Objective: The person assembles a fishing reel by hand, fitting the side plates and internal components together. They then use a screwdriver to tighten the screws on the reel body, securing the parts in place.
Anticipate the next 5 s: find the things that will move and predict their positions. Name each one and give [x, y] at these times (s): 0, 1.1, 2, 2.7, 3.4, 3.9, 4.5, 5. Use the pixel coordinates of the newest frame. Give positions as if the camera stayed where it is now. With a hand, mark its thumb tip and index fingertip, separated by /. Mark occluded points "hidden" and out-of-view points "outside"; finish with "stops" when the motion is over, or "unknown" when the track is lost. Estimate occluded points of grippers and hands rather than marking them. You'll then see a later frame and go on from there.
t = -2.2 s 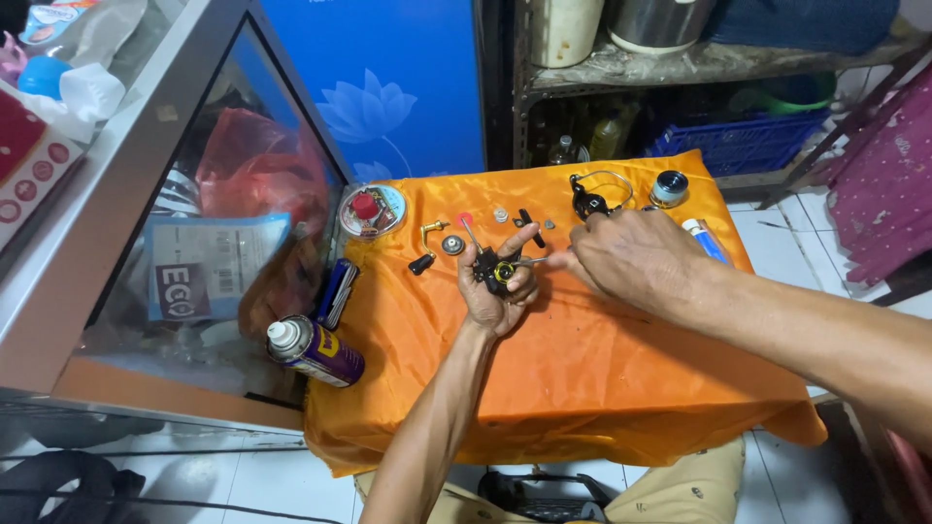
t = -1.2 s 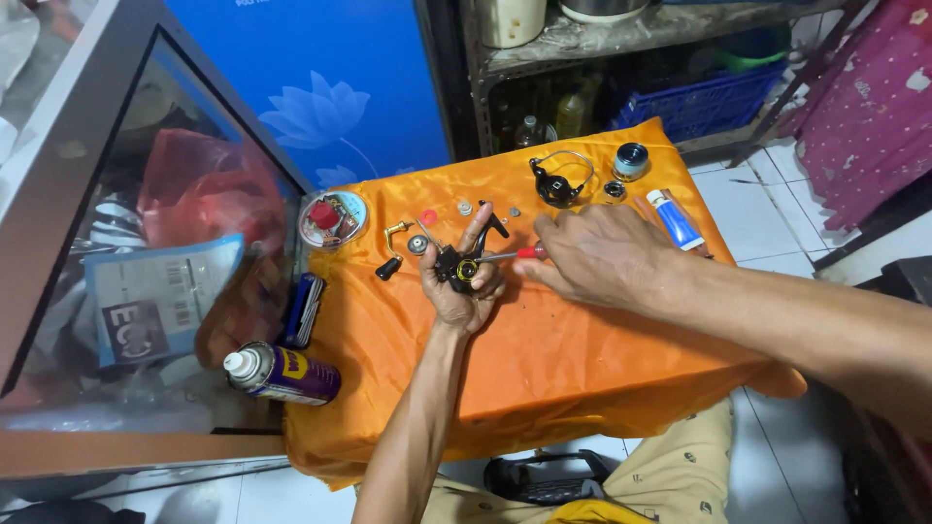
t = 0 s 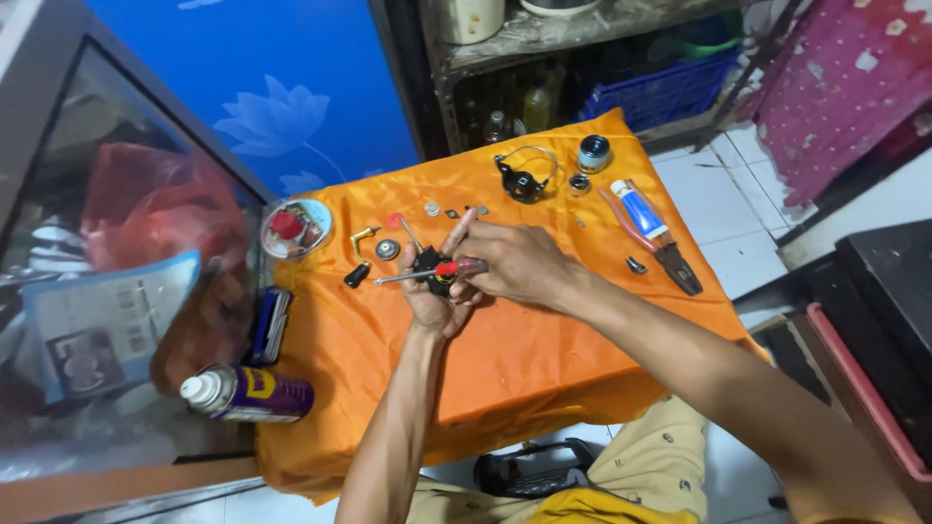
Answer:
black and gold fishing reel body: [434, 269] [428, 272] [431, 264] [440, 269] [424, 261] [421, 255] [414, 266] [434, 271]
red-handled screwdriver: [444, 269] [578, 289] [437, 267] [443, 269] [574, 307] [589, 307] [589, 285] [463, 295]
left hand: [397, 243]/[467, 211] [395, 250]/[454, 210] [414, 256]/[425, 208] [426, 251]/[424, 211] [378, 244]/[447, 220] [371, 245]/[448, 218] [367, 252]/[438, 246] [383, 263]/[428, 249]
right hand: [462, 276]/[464, 265] [592, 307]/[596, 300] [450, 293]/[449, 272] [448, 288]/[454, 263] [589, 326]/[596, 318] [598, 329]/[608, 322] [600, 304]/[601, 296] [451, 310]/[448, 280]

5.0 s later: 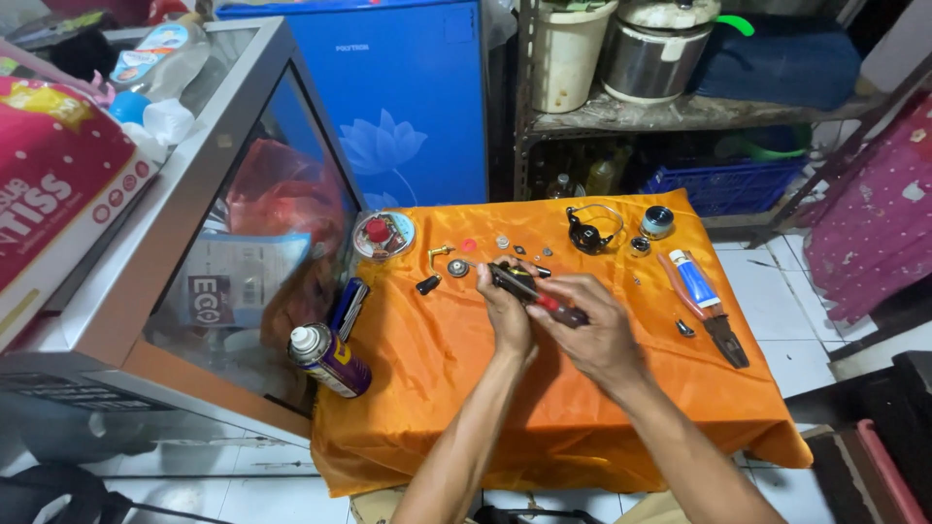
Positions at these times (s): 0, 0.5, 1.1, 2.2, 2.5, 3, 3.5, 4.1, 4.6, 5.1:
black and gold fishing reel body: [515, 281] [522, 287] [518, 281] [525, 297] [527, 299] [520, 297] [522, 295] [532, 319] [532, 304] [512, 292]
red-handled screwdriver: [545, 301] [549, 320] [545, 324] [608, 257] [613, 267] [631, 353] [632, 389] [668, 394] [646, 369] [640, 327]
left hand: [475, 264]/[514, 262] [492, 270]/[525, 272] [467, 273]/[522, 255] [504, 281]/[536, 287] [482, 275]/[538, 286] [511, 297]/[519, 283] [498, 287]/[522, 285] [536, 337]/[535, 304] [498, 297]/[524, 288] [473, 278]/[518, 264]
right hand: [530, 313]/[535, 285] [533, 304]/[540, 283] [531, 306]/[538, 290] [559, 271]/[574, 234] [562, 275]/[580, 238] [580, 346]/[583, 319] [577, 358]/[579, 360] [614, 359]/[608, 340] [600, 344]/[594, 333] [594, 314]/[581, 304]

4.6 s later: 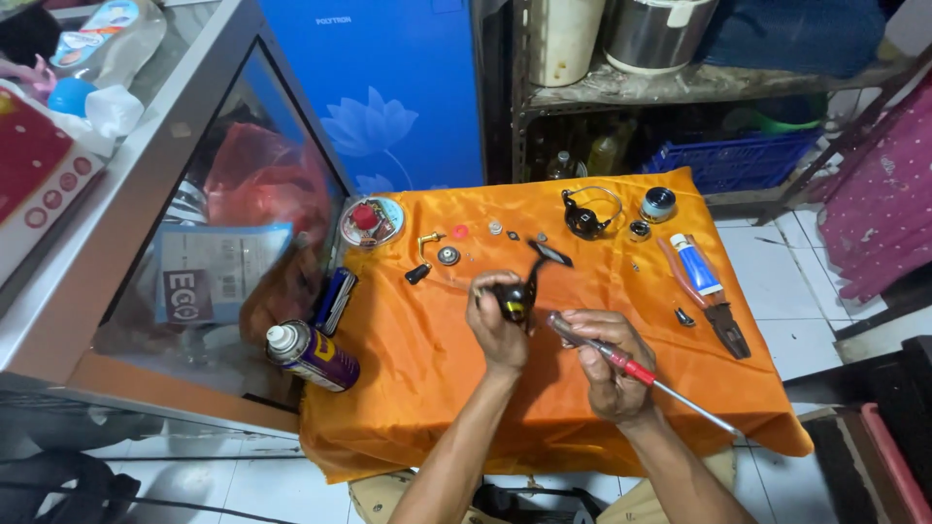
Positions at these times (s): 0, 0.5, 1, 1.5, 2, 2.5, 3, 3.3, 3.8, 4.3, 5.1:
black and gold fishing reel body: [514, 300] [494, 288] [498, 291] [504, 291] [505, 277] [511, 285] [523, 285] [523, 282] [517, 282] [493, 280] [495, 273]
red-handled screwdriver: [632, 368] [626, 323] [664, 289] [660, 279] [582, 301] [544, 309] [550, 327] [555, 313] [538, 322] [654, 322] [654, 347]
left hand: [477, 294]/[506, 283] [452, 274]/[500, 258] [449, 271]/[496, 266] [455, 273]/[504, 269] [466, 270]/[513, 258] [465, 268]/[512, 260] [479, 268]/[524, 266] [473, 267]/[528, 263] [457, 273]/[522, 263] [468, 248]/[499, 267] [474, 240]/[499, 267]
right hand: [584, 342]/[579, 330] [577, 311]/[564, 300] [608, 282]/[598, 270] [620, 271]/[602, 268] [550, 325]/[546, 307] [518, 308]/[524, 283] [540, 323]/[540, 287] [540, 308]/[542, 284] [532, 322]/[528, 314] [629, 334]/[635, 319] [650, 362]/[654, 353]

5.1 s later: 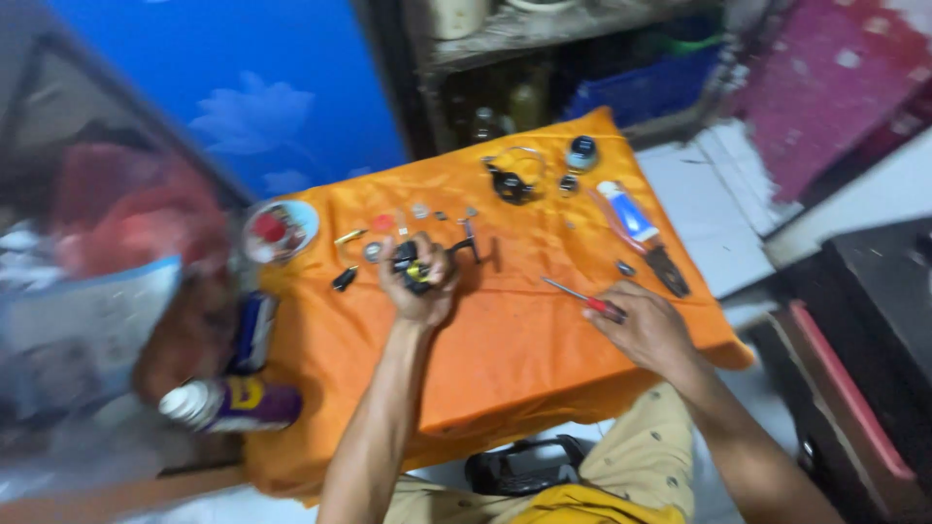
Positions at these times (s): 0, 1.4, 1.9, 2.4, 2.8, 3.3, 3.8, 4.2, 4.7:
red-handled screwdriver: [593, 303] [424, 272] [429, 259] [438, 251] [442, 253] [434, 295] [484, 264] stops
left hand: [383, 237]/[418, 260] [384, 248]/[446, 256] [390, 252]/[448, 254] [387, 261]/[441, 251] [388, 257]/[444, 252] [375, 251]/[438, 256] [381, 248]/[448, 263] stops
right hand: [592, 320]/[595, 309] [445, 285]/[442, 273] [443, 282]/[451, 276] [435, 281]/[453, 284] [435, 278]/[452, 279] [436, 313]/[420, 279] [511, 273]/[500, 256] [509, 280]/[497, 262] [504, 281]/[493, 264]

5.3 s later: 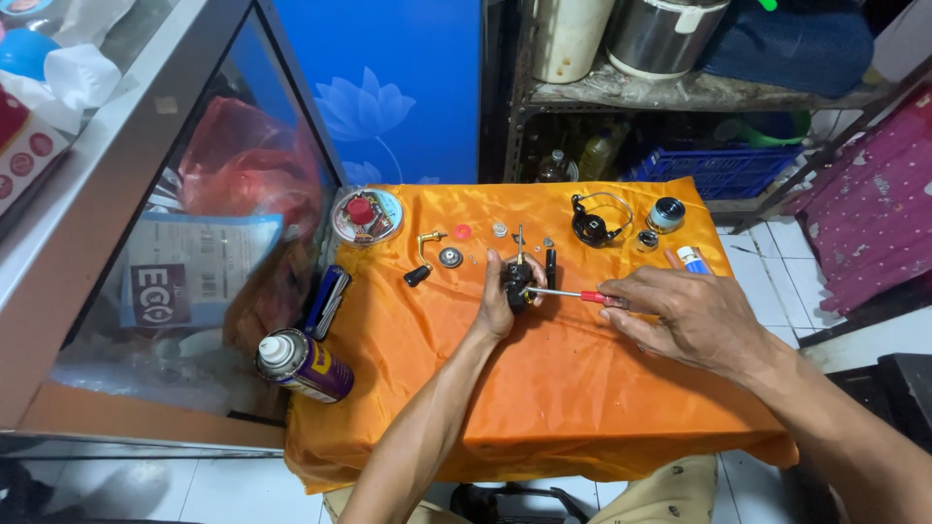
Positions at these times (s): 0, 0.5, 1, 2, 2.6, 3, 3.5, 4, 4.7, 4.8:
left hand: [487, 252]/[542, 283] [485, 250]/[549, 275] [480, 243]/[542, 257] [479, 244]/[526, 271] stops

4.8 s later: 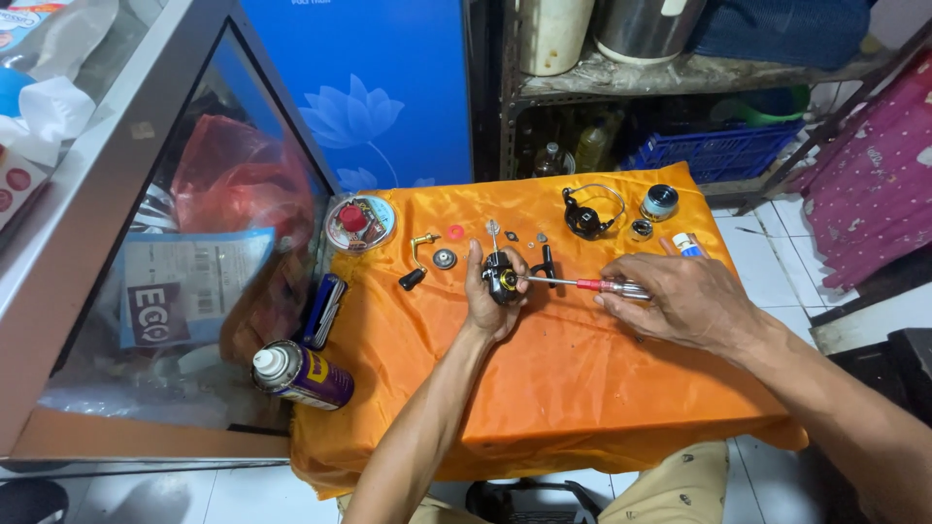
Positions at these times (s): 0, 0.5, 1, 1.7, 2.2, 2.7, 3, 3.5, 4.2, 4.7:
left hand: [466, 241]/[515, 270] [476, 244]/[546, 260] [475, 243]/[546, 257] [481, 245]/[547, 262] [480, 248]/[543, 270] stops

